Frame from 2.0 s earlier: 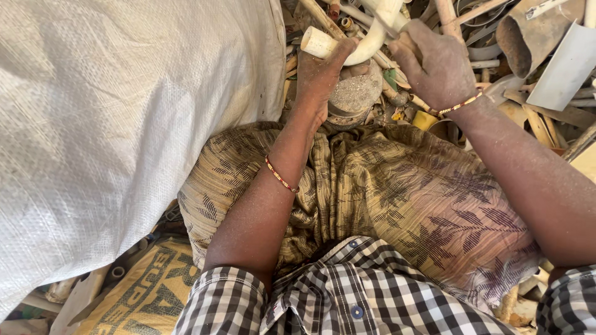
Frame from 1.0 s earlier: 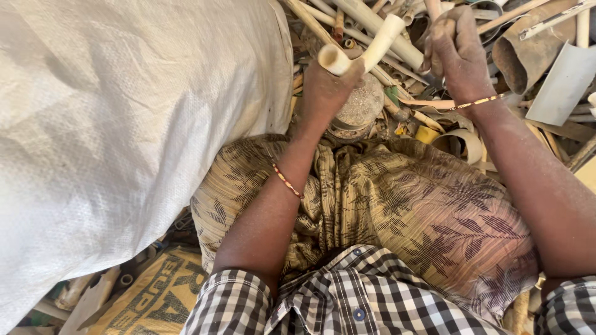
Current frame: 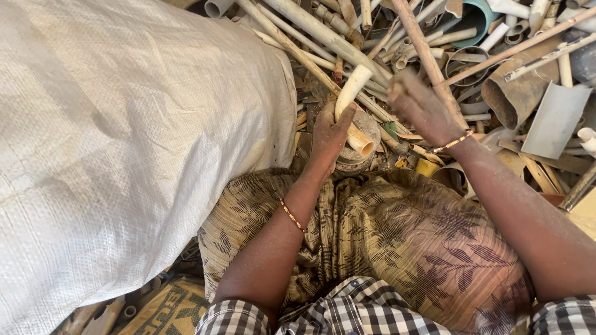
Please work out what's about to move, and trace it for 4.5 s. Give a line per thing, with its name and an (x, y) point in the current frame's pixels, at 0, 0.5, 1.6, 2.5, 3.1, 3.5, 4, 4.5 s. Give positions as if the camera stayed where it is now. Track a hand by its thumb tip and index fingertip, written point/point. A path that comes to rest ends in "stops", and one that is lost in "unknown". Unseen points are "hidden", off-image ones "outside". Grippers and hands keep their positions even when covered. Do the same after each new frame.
knife with wooden handle: (395, 82) (362, 107) (377, 91) (377, 76) (367, 107) (379, 77) (380, 86) (374, 93)
left hand: (354, 107)/(350, 110) (362, 112)/(353, 97) (364, 108)/(348, 91) (367, 119)/(346, 97) (369, 117)/(351, 104) (359, 110)/(351, 92) (357, 109)/(361, 98) (354, 105)/(362, 106)
right hand: (391, 95)/(390, 93) (373, 113)/(364, 102) (387, 100)/(388, 105) (382, 87)/(389, 98) (371, 105)/(367, 94) (385, 88)/(396, 97) (388, 97)/(395, 100) (380, 99)/(390, 101)

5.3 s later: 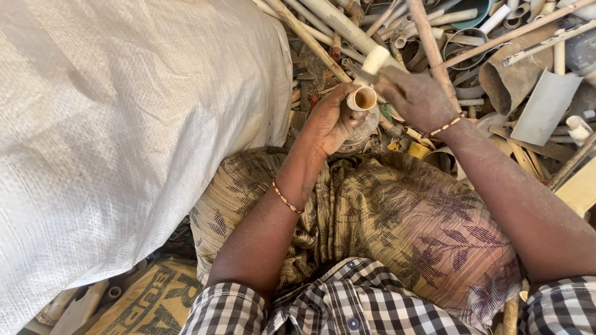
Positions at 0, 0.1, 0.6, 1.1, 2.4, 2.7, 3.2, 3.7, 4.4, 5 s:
curved cream plastic pipe: (365, 84) (363, 77) (365, 82) (360, 84) (354, 84) (358, 82) (355, 75) (351, 69) (359, 78) (361, 95)
knife with wooden handle: (372, 80) (374, 66) (375, 82) (369, 84) (382, 67) (387, 58) (428, 41) (411, 55) (374, 79) (383, 76)
left hand: (352, 81)/(360, 87) (352, 80)/(358, 88) (352, 80)/(359, 87) (358, 83)/(365, 81) (364, 92)/(348, 62) (367, 91)/(351, 60) (370, 88)/(351, 58) (359, 81)/(343, 67) (360, 82)/(363, 74) (361, 84)/(369, 86)
right hand: (377, 83)/(377, 72) (383, 79)/(390, 84) (385, 85)/(386, 84) (376, 85)/(372, 73) (385, 71)/(394, 78) (401, 62)/(400, 77) (440, 36)/(431, 51) (405, 56)/(411, 72) (379, 87)/(381, 82) (389, 83)/(391, 83)

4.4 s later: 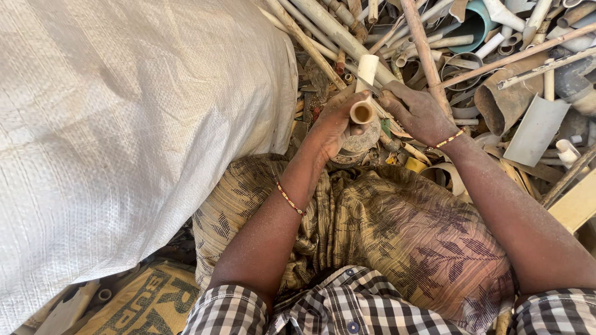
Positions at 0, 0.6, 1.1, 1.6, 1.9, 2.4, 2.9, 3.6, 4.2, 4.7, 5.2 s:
curved cream plastic pipe: (364, 90) (366, 106) (362, 105) (363, 107) (362, 107) (363, 96) (360, 98) (348, 90) (385, 93) (355, 78) (371, 83)
knife with wooden handle: (378, 92) (387, 89) (383, 84) (382, 83) (382, 83) (379, 86) (376, 86) (419, 76) (435, 61) (405, 74) (387, 81)
left hand: (365, 93)/(367, 87) (366, 96)/(374, 98) (362, 94)/(373, 96) (363, 98)/(377, 99) (365, 96)/(377, 94) (364, 100)/(363, 87) (366, 103)/(361, 96) (356, 85)/(334, 72) (345, 75)/(368, 85) (352, 92)/(359, 91) (363, 98)/(368, 102)
right hand: (383, 99)/(385, 95) (393, 96)/(394, 97) (390, 92)/(392, 105) (394, 91)/(398, 98) (389, 90)/(391, 88) (385, 96)/(388, 89) (381, 96)/(387, 90) (398, 97)/(406, 83) (415, 86)/(416, 74) (399, 86)/(402, 80) (393, 95)/(394, 94)

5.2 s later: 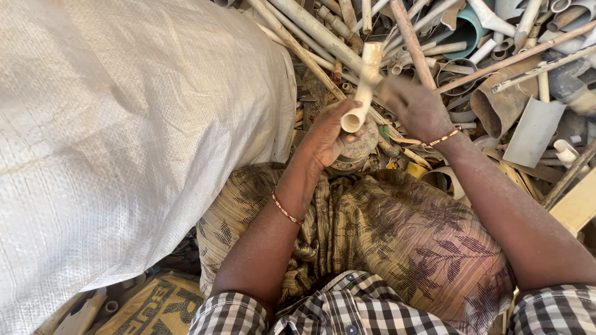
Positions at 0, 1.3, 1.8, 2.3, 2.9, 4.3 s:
curved cream plastic pipe: (364, 88) (360, 90) (358, 90) (360, 89) (361, 92) (358, 116)
knife with wooden handle: (380, 86) (370, 103) (369, 86) (368, 100) (372, 99) hidden
left hand: (357, 103)/(363, 106) (358, 105)/(364, 107) (356, 106)/(360, 106) (350, 96)/(359, 104) (351, 96)/(360, 106) (346, 133)/(345, 116)
right hand: (386, 99)/(387, 98) (374, 100)/(371, 91) (369, 93)/(380, 94) (376, 107)/(375, 106) (377, 101)/(382, 112) (468, 87)/(474, 87)

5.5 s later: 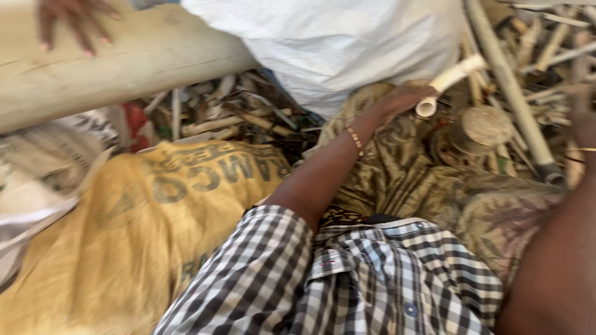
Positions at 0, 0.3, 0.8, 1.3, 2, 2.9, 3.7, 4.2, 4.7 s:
curved cream plastic pipe: (447, 80) (459, 95) (465, 107) (469, 111) (462, 109) (455, 109) (460, 106) stops
knife with wooden handle: hidden hidden (476, 113) (467, 121) (467, 127) (472, 116) (475, 114) (469, 120) (470, 123)
left hand: (449, 89)/(445, 96) (452, 105)/(451, 109) (452, 115)/(453, 120) (458, 134)/(456, 125) (450, 121)/(449, 125) (448, 120)/(443, 122) (452, 118)/(448, 118) (445, 128)/(445, 112) (445, 130)/(454, 102)
right hand: (558, 104)/(571, 94) (505, 114)/(516, 107) (474, 123)/(483, 126) (471, 122)/(472, 121) (462, 127)/(468, 136) (461, 131)/(466, 134) (465, 126)/(471, 131) (464, 125)/(465, 134) (473, 121)/(467, 130)

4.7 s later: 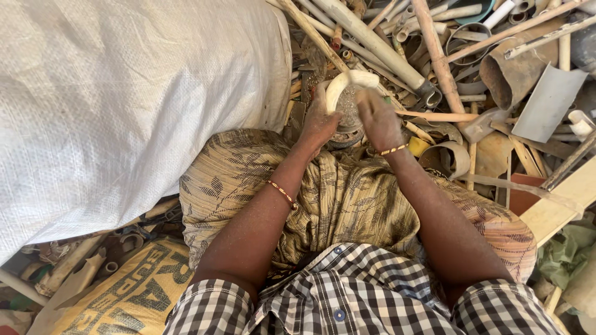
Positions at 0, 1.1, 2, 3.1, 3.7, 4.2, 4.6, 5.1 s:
curved cream plastic pipe: (343, 81) (337, 84) (348, 90) (359, 118) (349, 111) (351, 106) stops
knife with wooden handle: (359, 93) (349, 100) (394, 74) (395, 78) (375, 101) (359, 115) (377, 101) (353, 118)
left hand: (341, 114)/(332, 80) (323, 92)/(335, 108) (334, 95)/(341, 108) (355, 132)/(348, 115) (338, 126)/(325, 108) (337, 118)/(327, 97) (337, 119)/(325, 96) (333, 116)/(328, 98)
right hand: (361, 92)/(361, 99) (349, 104)/(353, 112) (375, 79)/(382, 81) (375, 90)/(383, 96) (379, 102)/(386, 108) (377, 125)/(375, 120) (378, 115)/(380, 115) (368, 125)/(370, 115)

